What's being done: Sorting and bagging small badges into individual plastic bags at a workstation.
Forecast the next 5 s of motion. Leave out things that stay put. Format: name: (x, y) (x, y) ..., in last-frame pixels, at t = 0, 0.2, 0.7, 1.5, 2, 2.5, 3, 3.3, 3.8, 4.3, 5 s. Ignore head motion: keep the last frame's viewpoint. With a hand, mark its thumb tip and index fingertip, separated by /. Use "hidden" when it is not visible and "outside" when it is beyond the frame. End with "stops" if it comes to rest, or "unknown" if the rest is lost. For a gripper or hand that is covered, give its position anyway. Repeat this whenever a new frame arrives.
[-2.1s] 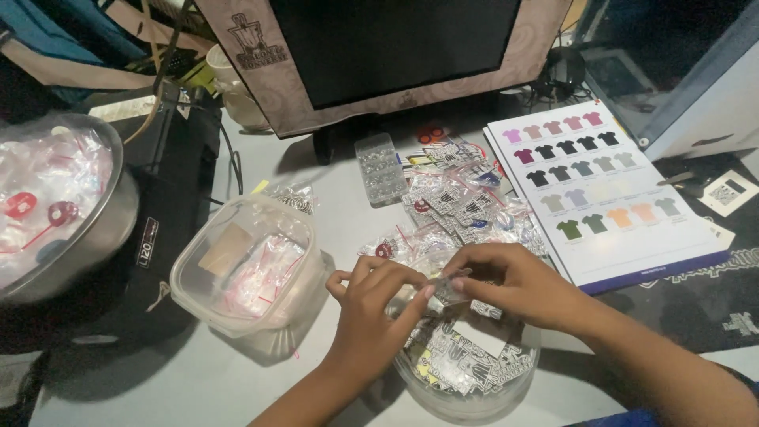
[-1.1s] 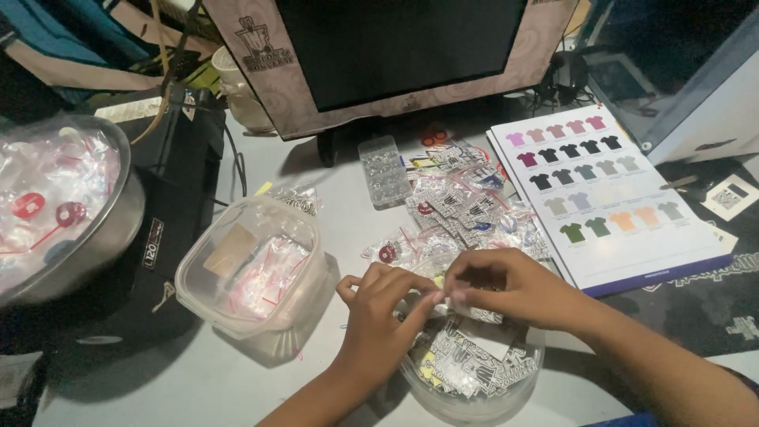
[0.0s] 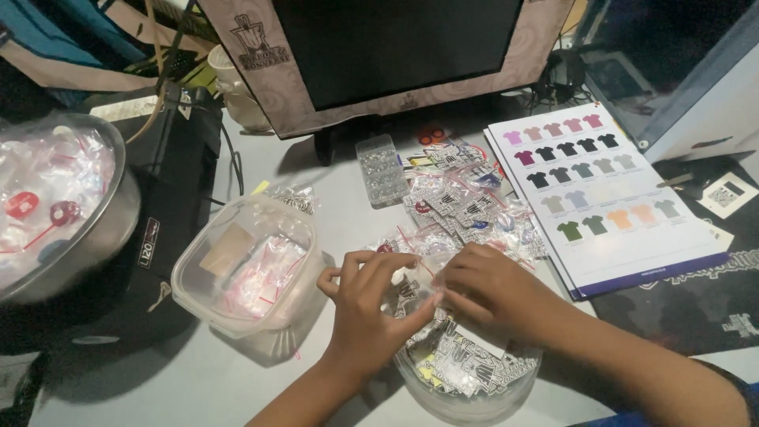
small clear zip bag: (417, 288) (417, 291) (422, 291) (428, 296) (436, 298) (442, 300) (441, 301) (441, 296) (440, 298) (438, 297) (433, 294)
black-and-white logo sticker: hidden hidden hidden (442, 280) (455, 283) (451, 294) (449, 296) (445, 294) (445, 296) (440, 296) (435, 294)
left hand: (437, 298)/(419, 265) (442, 302)/(422, 267) (443, 302)/(421, 265) (443, 304)/(426, 269) (455, 311)/(439, 272) (458, 315)/(440, 281) (459, 312)/(440, 280) (454, 307)/(437, 274) (457, 313)/(437, 279) (450, 312)/(436, 280) (453, 312)/(429, 266)
right hand: (442, 298)/(434, 290) (437, 317)/(433, 287) (442, 305)/(448, 301) (451, 290)/(452, 274) (450, 292)/(441, 279) (447, 290)/(444, 286) (450, 296)/(449, 291) (447, 284)/(435, 284) (447, 292)/(432, 287) (444, 297)/(441, 292) (447, 297)/(443, 283)

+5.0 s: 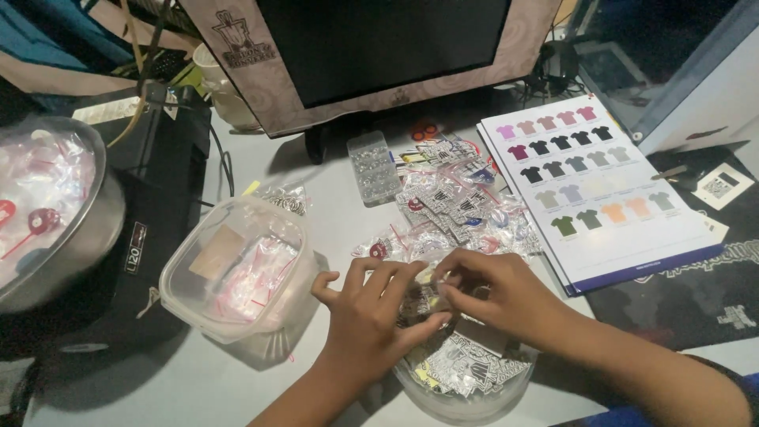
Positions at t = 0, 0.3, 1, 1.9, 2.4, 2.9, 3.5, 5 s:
small clear zip bag: (425, 295) (426, 296) (427, 284) (426, 283) (426, 299) (412, 286) (408, 283) (417, 278)
black-and-white logo sticker: (427, 295) (427, 296) (428, 285) (427, 285) (429, 300) hidden hidden (432, 264)
left hand: (445, 313)/(420, 267) (448, 313)/(421, 269) (408, 283)/(408, 274) (411, 279)/(403, 270) (446, 318)/(427, 271) (432, 305)/(417, 262) (427, 300)/(413, 259) (429, 300)/(414, 260)
right hand: (439, 298)/(435, 283) (438, 296)/(435, 282) (453, 275)/(450, 268) (450, 271)/(437, 268) (437, 293)/(423, 272) (430, 328)/(423, 312) (429, 335)/(417, 312) (445, 282)/(447, 266)

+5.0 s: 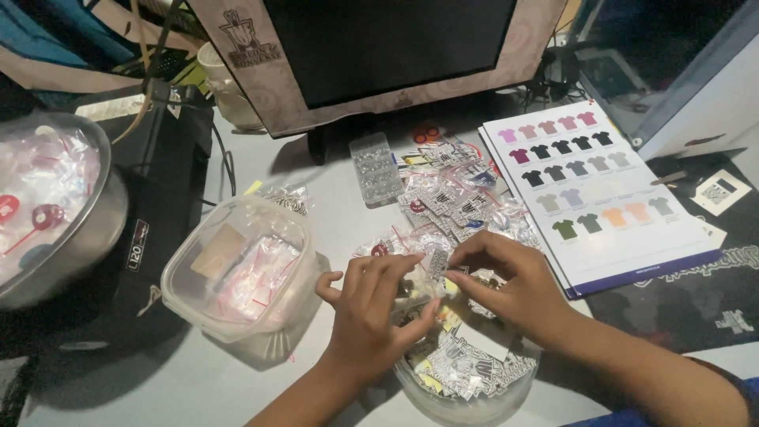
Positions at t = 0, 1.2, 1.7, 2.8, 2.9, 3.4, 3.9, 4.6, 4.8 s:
small clear zip bag: (421, 278) (439, 301) (434, 285) (430, 281) (430, 283) (434, 260) (469, 199) hidden hidden
black-and-white logo sticker: (436, 264) (441, 298) (435, 288) (430, 283) (430, 285) (434, 263) (469, 200) hidden hidden
left hand: (433, 300)/(418, 260) (459, 331)/(443, 280) (422, 291)/(424, 274) (412, 279)/(411, 269) (416, 281)/(416, 272) (413, 278)/(412, 265) (386, 261)/(388, 247) (381, 263)/(393, 238) (320, 251)/(347, 237)
right hand: (449, 282)/(451, 266) (446, 297)/(453, 294) (444, 288)/(470, 287) (446, 277)/(446, 277) (445, 279)/(448, 279) (461, 257)/(452, 255) (486, 203)/(479, 194) (483, 203)/(473, 196) (506, 190)/(495, 181)

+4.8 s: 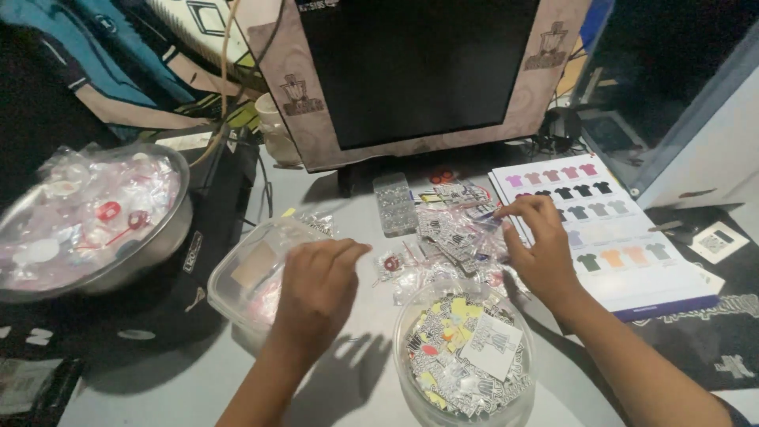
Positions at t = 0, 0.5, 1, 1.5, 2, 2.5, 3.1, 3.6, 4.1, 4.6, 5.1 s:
small clear zip bag with red strip: hidden hidden (286, 263) (327, 279) (410, 289) (429, 330) (430, 329) (434, 332) (433, 329) (420, 323) (423, 327)
left hand: (346, 260)/(369, 250) (295, 299)/(299, 278) (299, 263)/(282, 263) (333, 264)/(324, 292) (410, 304)/(402, 278) (437, 331)/(416, 332) (434, 333)/(417, 338) (449, 348)/(435, 308) (448, 342)/(433, 308) (443, 340)/(423, 301) (441, 336)/(430, 312)
right hand: (507, 224)/(497, 216) (493, 235)/(490, 230) (491, 236)/(488, 232) (487, 236)/(481, 231) (486, 242)/(481, 236) (432, 353)/(445, 319) (440, 334)/(446, 331) (451, 325)/(449, 320) (444, 323)/(450, 311) (443, 336)/(440, 318) (439, 325)/(432, 330)

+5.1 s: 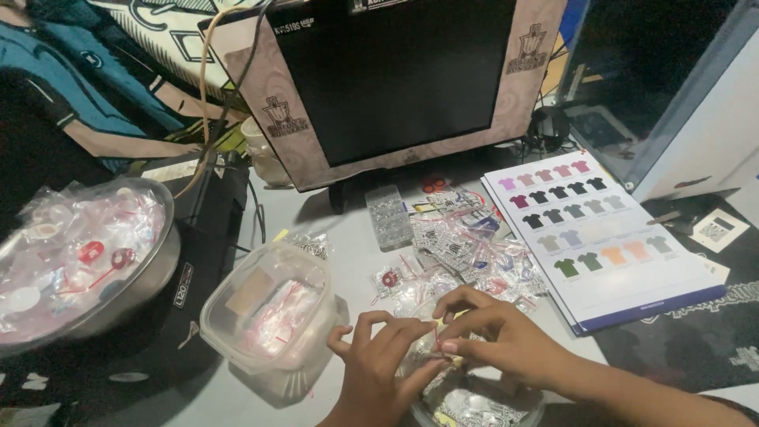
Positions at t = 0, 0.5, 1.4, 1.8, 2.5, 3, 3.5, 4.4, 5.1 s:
small clear zip bag with red strip: (426, 349) (424, 349) (422, 348) (430, 353) (424, 346) (433, 348) (440, 324) (420, 338) (402, 330)
left hand: (445, 356)/(432, 331) (447, 359)/(430, 331) (450, 372)/(436, 323) (443, 360)/(432, 329) (433, 347)/(431, 331) (429, 341)/(437, 323) (418, 330)/(417, 319) (428, 347)/(419, 316) (426, 340)/(404, 307)
right hand: (442, 346)/(436, 350) (446, 348)/(436, 343) (466, 348)/(442, 337) (446, 365)/(434, 338) (446, 361)/(434, 352) (444, 361)/(433, 353) (459, 305)/(450, 308) (450, 331)/(437, 334) (415, 365)/(428, 356)

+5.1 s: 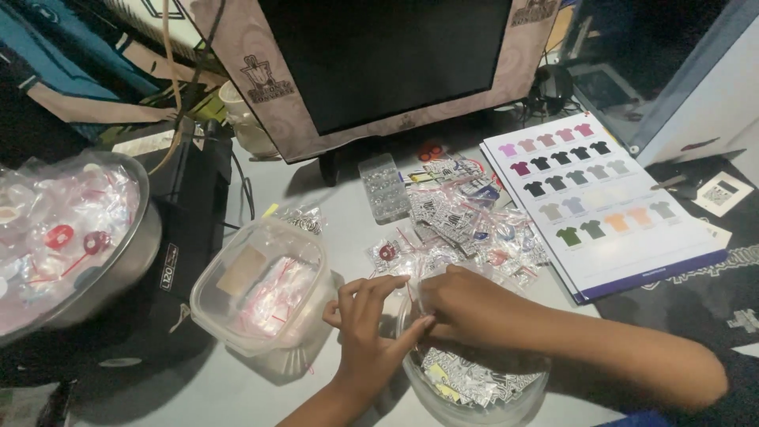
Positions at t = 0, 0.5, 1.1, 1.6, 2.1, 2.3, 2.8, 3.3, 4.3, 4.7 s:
small clear zip bag with red strip: (402, 307) (400, 299) (396, 297) (405, 304) (415, 312) (418, 318) (423, 329) (426, 321) (403, 306) (399, 306)
black-and-white logo sticker: hidden (438, 281) (434, 273) (430, 288) (435, 301) (430, 310) (430, 327) (431, 319) hidden hidden
left hand: (428, 317)/(404, 284) (422, 316)/(403, 279) (417, 317)/(400, 282) (426, 323)/(408, 284) (439, 333)/(415, 293) (442, 333)/(419, 295) (450, 340)/(426, 303) (444, 331)/(423, 300) (429, 325)/(407, 285) (427, 321)/(405, 283)
right hand: (416, 341)/(430, 332) (436, 270)/(441, 280) (443, 271)/(438, 263) (439, 290)/(435, 274) (435, 308)/(432, 288) (433, 317)/(430, 288) (427, 331)/(442, 327) (430, 322)/(432, 317) (434, 313)/(435, 334) (433, 352)/(429, 343)

